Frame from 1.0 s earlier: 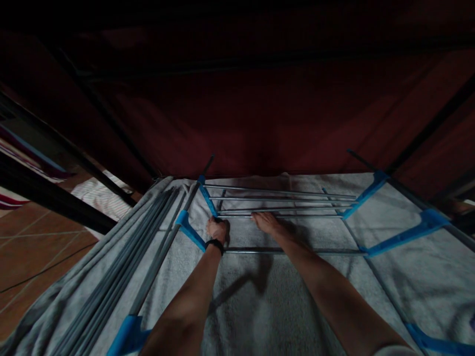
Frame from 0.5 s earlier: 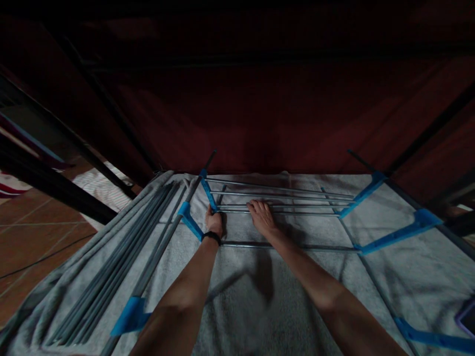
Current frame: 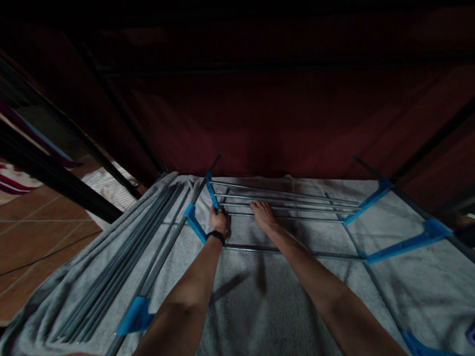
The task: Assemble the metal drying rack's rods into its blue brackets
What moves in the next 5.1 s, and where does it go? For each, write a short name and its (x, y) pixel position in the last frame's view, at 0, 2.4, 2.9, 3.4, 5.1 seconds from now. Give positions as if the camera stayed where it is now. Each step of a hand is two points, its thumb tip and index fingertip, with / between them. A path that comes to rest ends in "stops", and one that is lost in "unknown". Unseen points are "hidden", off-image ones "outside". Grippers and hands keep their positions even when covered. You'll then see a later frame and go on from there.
right hand: (255, 209)/(250, 208) (251, 209)/(241, 207) (249, 209)/(240, 206) (244, 209)/(241, 209) (256, 221)/(251, 210)

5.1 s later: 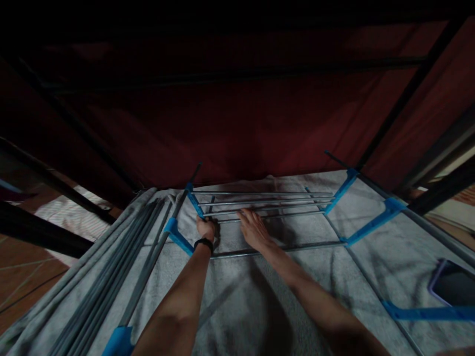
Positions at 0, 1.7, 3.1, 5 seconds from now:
metal drying rack with blue brackets: (267, 229) (265, 243) (265, 226) (262, 229)
right hand: (243, 225)/(238, 215) (390, 221)/(382, 209) (341, 194)/(326, 176) (337, 189)/(324, 177)

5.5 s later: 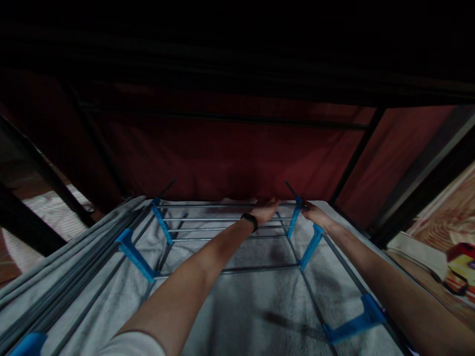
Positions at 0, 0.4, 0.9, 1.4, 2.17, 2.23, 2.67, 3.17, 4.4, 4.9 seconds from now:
left hand: (275, 210)/(279, 204) (269, 210)/(272, 206) (267, 225)/(273, 220) (274, 221)/(276, 222) (278, 220)/(281, 218) (279, 220)/(280, 218) (280, 218)/(281, 218) (280, 218)/(282, 219) (276, 221)/(274, 219) (276, 220)/(274, 220)

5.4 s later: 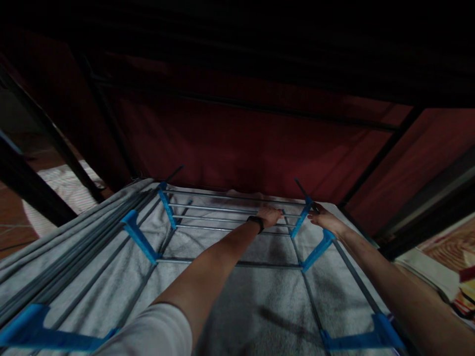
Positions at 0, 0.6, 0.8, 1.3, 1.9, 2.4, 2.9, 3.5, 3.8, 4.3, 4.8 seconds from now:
left hand: (283, 218)/(280, 218) (283, 219)/(280, 218) (281, 218)/(280, 219) (276, 220)/(282, 214) (227, 196)/(227, 190) (230, 200)/(231, 198) (196, 242)/(202, 233) (234, 235)/(240, 230) (238, 234)/(243, 232) (243, 234)/(247, 229) (267, 239)/(270, 232)

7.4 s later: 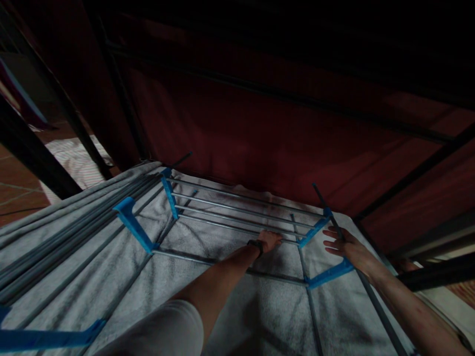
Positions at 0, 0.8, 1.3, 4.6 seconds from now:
right hand: (329, 241)/(328, 230) (329, 242)/(328, 229) (328, 241)/(328, 230) (324, 264)/(321, 264)

